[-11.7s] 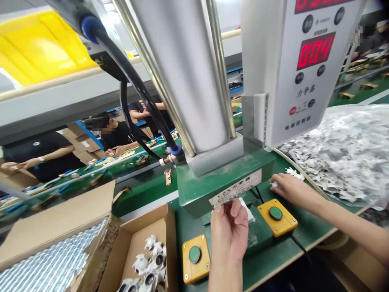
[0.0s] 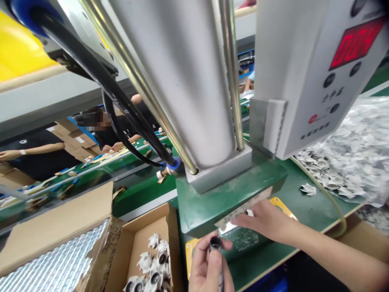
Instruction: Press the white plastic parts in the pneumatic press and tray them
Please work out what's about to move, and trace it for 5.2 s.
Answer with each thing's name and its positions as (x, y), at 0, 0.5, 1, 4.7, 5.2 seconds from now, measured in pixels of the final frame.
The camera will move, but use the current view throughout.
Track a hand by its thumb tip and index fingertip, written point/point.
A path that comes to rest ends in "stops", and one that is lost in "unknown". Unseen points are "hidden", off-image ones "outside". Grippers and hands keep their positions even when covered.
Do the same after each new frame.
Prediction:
stack of dark metal rings: hidden (227, 252) (235, 227) outside (218, 257)
white plastic part: (308, 190) hidden hidden (150, 263) hidden
white plastic part: hidden hidden hidden (296, 204) (303, 192)

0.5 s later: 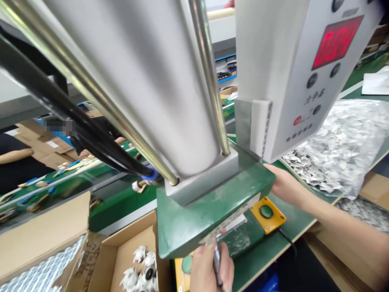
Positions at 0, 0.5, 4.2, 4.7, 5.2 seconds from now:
stack of dark metal rings: (218, 264) (225, 235) outside (208, 270) (226, 230)
white plastic part: hidden hidden (284, 205) (290, 192) (293, 184)
left hand: (214, 226)/(221, 229) (229, 215)/(226, 224) (197, 290)/(216, 281) (204, 236)/(207, 242) (229, 213)/(222, 221)

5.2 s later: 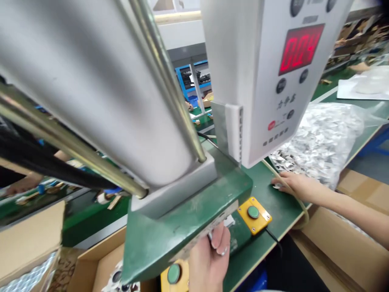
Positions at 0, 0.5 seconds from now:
stack of dark metal rings: (212, 238) (186, 273)
white plastic part: (279, 185) (227, 223)
left hand: (215, 218)/(208, 228) (180, 247)/(176, 253)
right hand: (280, 185)/(274, 184) (220, 221)/(214, 216)

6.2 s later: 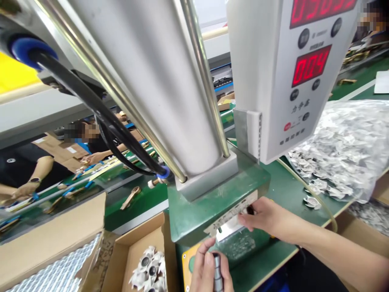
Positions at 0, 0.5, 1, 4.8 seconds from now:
white plastic part: (247, 211) (305, 211) (376, 211) hidden
white plastic part: (312, 203) (312, 203) (312, 203) (150, 282)

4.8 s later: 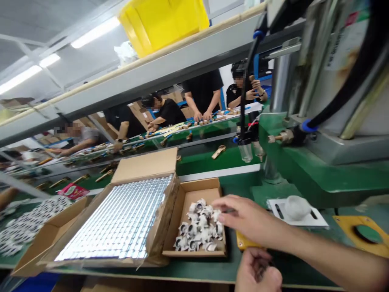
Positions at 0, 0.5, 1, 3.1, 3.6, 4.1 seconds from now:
right hand: (218, 216)/(211, 205) outside outside (365, 238)/(349, 221) (293, 187)/(283, 192) outside

